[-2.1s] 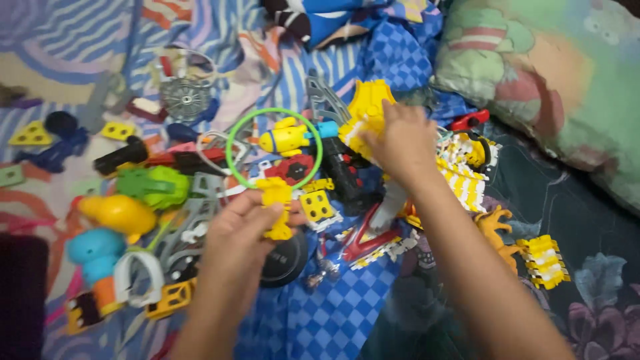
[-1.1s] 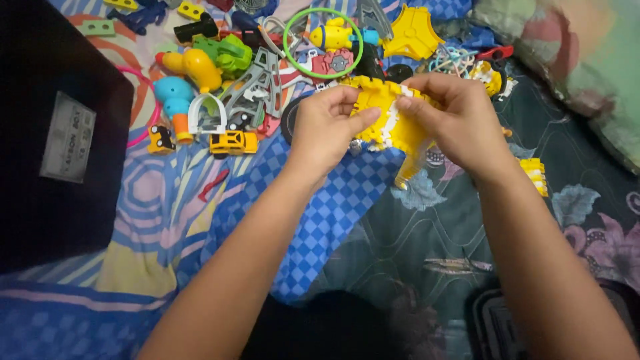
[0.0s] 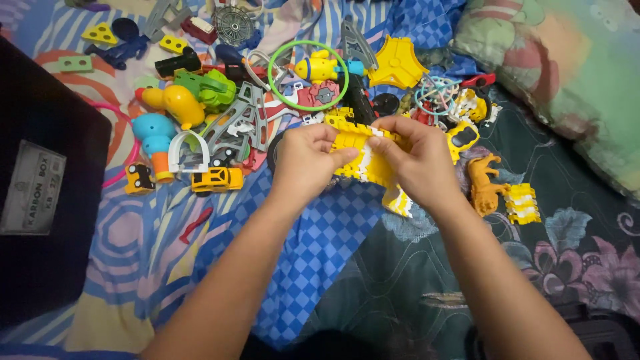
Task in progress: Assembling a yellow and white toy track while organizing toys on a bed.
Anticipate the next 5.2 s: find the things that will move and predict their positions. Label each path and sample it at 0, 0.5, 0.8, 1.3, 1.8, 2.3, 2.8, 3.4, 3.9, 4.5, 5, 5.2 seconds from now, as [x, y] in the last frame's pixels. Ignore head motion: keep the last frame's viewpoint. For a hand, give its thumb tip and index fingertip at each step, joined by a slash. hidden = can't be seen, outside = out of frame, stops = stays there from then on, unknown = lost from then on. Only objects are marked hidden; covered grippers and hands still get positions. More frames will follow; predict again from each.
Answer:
long yellow and white flexible track: [382, 168] [325, 133] [84, 153] [240, 198] [274, 224] [272, 223] [275, 227] [273, 230] [268, 235] [269, 232] [276, 230] [277, 231]
small yellow track section: [345, 140] [296, 66] [70, 36] [280, 150] [307, 157] [306, 159] [314, 161] [308, 163] [308, 162] [308, 160] [307, 165] [307, 166]
white track link: hidden hidden [307, 118] [307, 118] [307, 118] [309, 113] [308, 144] [304, 148] stops
white track link: [240, 128] [240, 128] [240, 128] [240, 128] [240, 128] [240, 128] [240, 128] [240, 128] [238, 143] [320, 104] [307, 138] [306, 141]
white arch track piece: [345, 140] [345, 140] [345, 140] [328, 141] [375, 114] [352, 106] stops
left hand: [354, 155]/[346, 143] [313, 91]/[318, 84] [92, 81]/[141, 81] [269, 158]/[278, 146] [298, 161]/[305, 156] [307, 157]/[308, 154] [311, 160]/[310, 158] [309, 161]/[309, 158] [301, 162]/[296, 144] [306, 159]/[310, 156] stops
right hand: [372, 140]/[372, 133] [377, 82]/[367, 73] [385, 131]/[381, 126] [331, 155]/[341, 128] [380, 113]/[383, 98] [318, 117]/[311, 108] [309, 142]/[307, 137] [309, 141]/[308, 141] [254, 145]/[236, 133] [325, 109]/[327, 115] [314, 139]/[311, 135] [312, 141]/[311, 135]

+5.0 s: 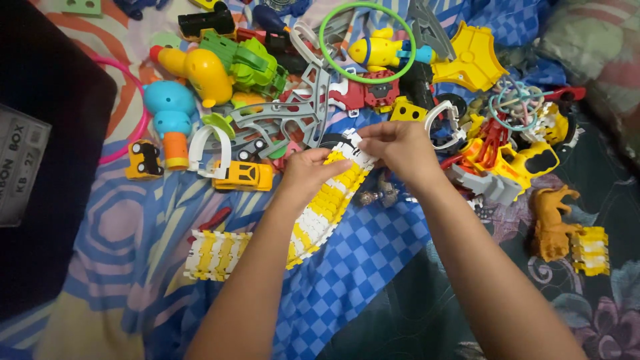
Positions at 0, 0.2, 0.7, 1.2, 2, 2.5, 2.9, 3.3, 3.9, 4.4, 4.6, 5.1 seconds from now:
long yellow and white flexible track: [300, 240] [301, 241] [304, 240] [303, 247] [309, 237] [314, 235] [310, 233] [308, 237] [311, 234] stops
white arch track piece: [210, 152] [210, 152] [210, 152] [207, 161] [387, 120] [375, 137] [375, 139] [372, 148] [369, 156] stops
white arch track piece: [444, 124] [444, 124] [444, 124] [444, 124] [444, 124] [444, 124] [444, 124] [444, 124] [457, 106] [389, 143] [389, 142] [383, 141]
left hand: [349, 164]/[349, 158] [349, 163]/[347, 158] [349, 164]/[344, 163] [344, 169]/[331, 153] [364, 155]/[364, 156] [359, 155]/[356, 154] [358, 156]/[354, 153] [365, 161]/[364, 156] stops
right hand: [363, 145]/[360, 138] [360, 146]/[359, 138] [359, 149]/[359, 142] [219, 151]/[245, 149] [390, 141]/[399, 132] [375, 153]/[382, 150] [373, 158]/[370, 143] [387, 171]/[376, 144] [445, 133]/[445, 129] [391, 164]/[385, 152] [391, 167]/[384, 154] [388, 163]/[382, 143]

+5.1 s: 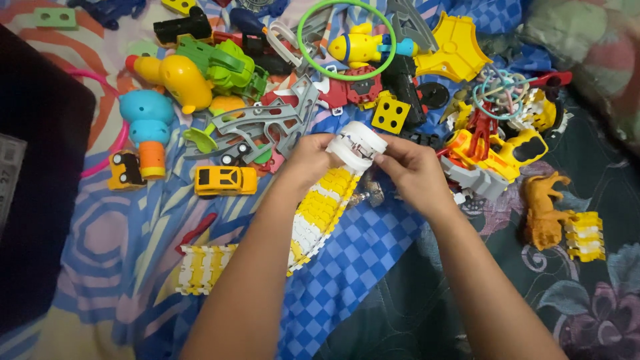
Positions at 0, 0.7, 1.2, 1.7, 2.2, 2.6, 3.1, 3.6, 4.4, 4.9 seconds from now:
white arch track piece: [364, 139] [356, 143] [351, 152] [358, 154] [362, 153] [359, 157] [358, 158] [352, 155] [357, 148] [353, 148]
white arch track piece: [285, 44] [285, 44] [285, 44] [285, 44] [285, 44] [285, 44] [311, 27] [418, 67] [369, 128] [366, 134]
yellow track link: hidden [371, 103] [366, 110] [376, 126] [361, 139] [369, 147] [368, 148] [360, 146] [360, 140] [356, 142]
green plastic ring: [346, 39] [346, 39] [346, 39] [346, 39] [346, 39] [346, 39] [361, 29] [410, 84] [332, 111] [332, 111]
yellow square block with four holes: [390, 114] [390, 114] [393, 136] [395, 153] stops
right hand: [376, 159]/[368, 138] [371, 167]/[361, 157] [380, 115]/[380, 106] [385, 137]/[387, 132] [371, 149]/[372, 150] [368, 112]/[371, 110] [323, 49]/[327, 41] [426, 98]/[428, 92] [383, 149]/[383, 147] [377, 156]/[379, 154]

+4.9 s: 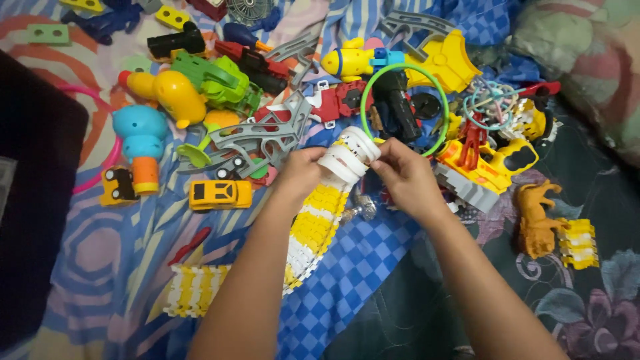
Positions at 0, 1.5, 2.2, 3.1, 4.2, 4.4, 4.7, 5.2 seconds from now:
long yellow and white flexible track: [305, 245] [307, 268] [325, 250] [335, 237] [362, 222] stops
white arch track piece: [339, 168] [326, 202] [368, 182] [374, 182] [392, 186] stops
white arch track piece: [347, 159] [333, 188] [376, 174] [381, 173] [398, 178] stops
white arch track piece: [359, 145] [347, 171] [394, 164] [396, 164] [412, 170] stops
yellow and white striped track strip: [417, 201] [417, 201] [440, 252] [492, 146] [442, 139] [442, 138] [440, 137] [435, 137]
red and silver action figure: hidden [416, 223] [394, 257] stops
left hand: [339, 164]/[344, 160] [325, 187]/[336, 178] [378, 169]/[386, 162] [383, 171]/[391, 163] [399, 177]/[402, 167] stops
right hand: [372, 165]/[374, 163] [464, 225]/[457, 207] [422, 230]/[431, 221] [502, 133]/[476, 121] [427, 152]/[456, 124] [427, 151]/[448, 135] [423, 151]/[438, 152] [418, 155]/[433, 155]

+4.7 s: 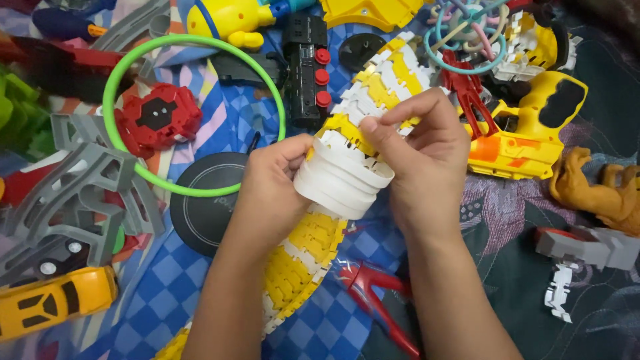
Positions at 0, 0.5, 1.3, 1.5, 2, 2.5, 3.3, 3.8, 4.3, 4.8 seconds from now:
long yellow and white flexible track: [298, 262] [296, 264] [299, 287] [346, 282] [364, 326] [294, 310] [292, 310] [348, 350] outside [268, 341]
white arch track piece: [332, 192] [333, 194] [353, 222] [379, 263] [420, 284] [422, 291] [420, 293] [418, 308] outside outside
white arch track piece: [340, 177] [341, 180] [368, 212] [397, 260] [435, 274] [434, 281] [432, 282] [432, 298] [410, 356] outside
white arch track piece: [353, 162] [353, 165] [386, 203] [416, 259] [452, 262] [448, 271] [445, 273] [445, 286] [426, 335] [432, 335]
yellow and white striped track strip: [378, 95] [370, 100] [432, 162] [471, 239] [467, 225] [458, 230] [441, 238] [443, 248] [427, 277] [433, 273]
short yellow and white track segment: outside outside outside outside outside [561, 203] [520, 210] [525, 223] [484, 239] [480, 232]
white track link: [559, 292] [559, 292] [559, 292] [559, 292] [559, 292] [559, 292] [559, 292] [572, 265] [485, 164] [473, 161]
grey toy with red disc: [586, 247] [586, 247] [586, 247] [586, 247] [586, 247] [586, 247] outside outside stops
left hand: [339, 171]/[344, 155] [340, 175]/[344, 156] [437, 170]/[439, 167] [498, 222]/[485, 214] [492, 224]/[484, 216] [477, 224]/[470, 219] [465, 223]/[465, 211] [485, 209]/[475, 190] [478, 204]/[471, 181] [473, 195]/[467, 185]
right hand: [368, 124]/[394, 120] [361, 134]/[387, 128] [607, 201]/[590, 175] outside outside [519, 209]/[531, 194] [563, 204]/[564, 198] [568, 292]/[574, 289] [522, 180]/[506, 171] [502, 179]/[493, 167]

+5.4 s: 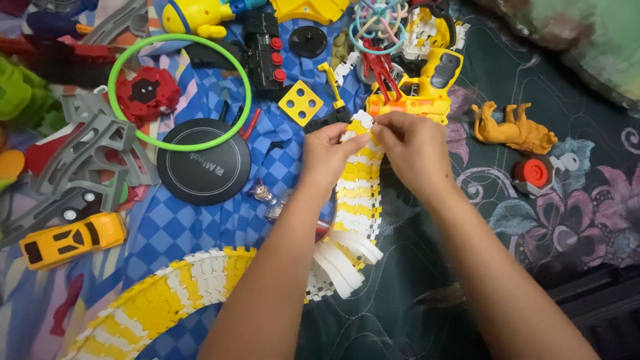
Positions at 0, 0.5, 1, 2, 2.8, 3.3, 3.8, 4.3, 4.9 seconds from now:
long yellow and white flexible track: [238, 265] [242, 275] [244, 278] [297, 266] [299, 269] [302, 274] [304, 272] [302, 275] [297, 278]
white arch track piece: [335, 272] [337, 274] [339, 271] [314, 259] [316, 260] [317, 265] [320, 262] [318, 265] [314, 270]
white arch track piece: [345, 264] [347, 267] [349, 263] [324, 252] [326, 254] [327, 257] [329, 254] [328, 257] [324, 263]
white arch track piece: [356, 246] [357, 249] [359, 244] [336, 231] [339, 231] [339, 233] [340, 232] [341, 234] [337, 240]
yellow and white striped track strip: [357, 205] [356, 207] [355, 205] [339, 193] [340, 195] [341, 198] [341, 197] [342, 197] [337, 202]
short yellow and white track segment: [362, 160] [357, 157] [354, 161] [344, 139] [342, 144] [341, 147] [342, 146] [339, 146] [337, 153]
yellow track link: [332, 85] [332, 85] [319, 74] [348, 94] [340, 101] [345, 109] [346, 106] [345, 107] [347, 112]
yellow and orange toy gun: [420, 95] [428, 100] [480, 107] stops
pastel loop rattle ball: [380, 26] [380, 26] [380, 26] [380, 26] [380, 26] [394, 22] [408, 18] [465, 19] hidden
olive green toy figure: [340, 48] [340, 48] [340, 48] [340, 48] [340, 48] [340, 48] [340, 48] [340, 48] [393, 75]
white track link: [346, 68] [346, 68] [346, 68] [346, 68] [346, 68] [346, 68] [346, 68] [346, 68] [404, 84]
left hand: [367, 138]/[366, 131] [353, 136]/[354, 127] [345, 137]/[348, 122] [345, 115]/[347, 109] [342, 117]/[342, 112] [340, 125]/[341, 123] [342, 120]/[343, 118] [339, 122]/[341, 120] [338, 125]/[342, 121]
right hand: [378, 129]/[378, 125] [435, 132]/[433, 92] [332, 84]/[339, 77] [357, 93]/[351, 86] [350, 103]/[347, 96] [380, 57]/[389, 64] [418, 17]/[417, 18] [390, 41]/[402, 21] [404, 77]/[407, 71]

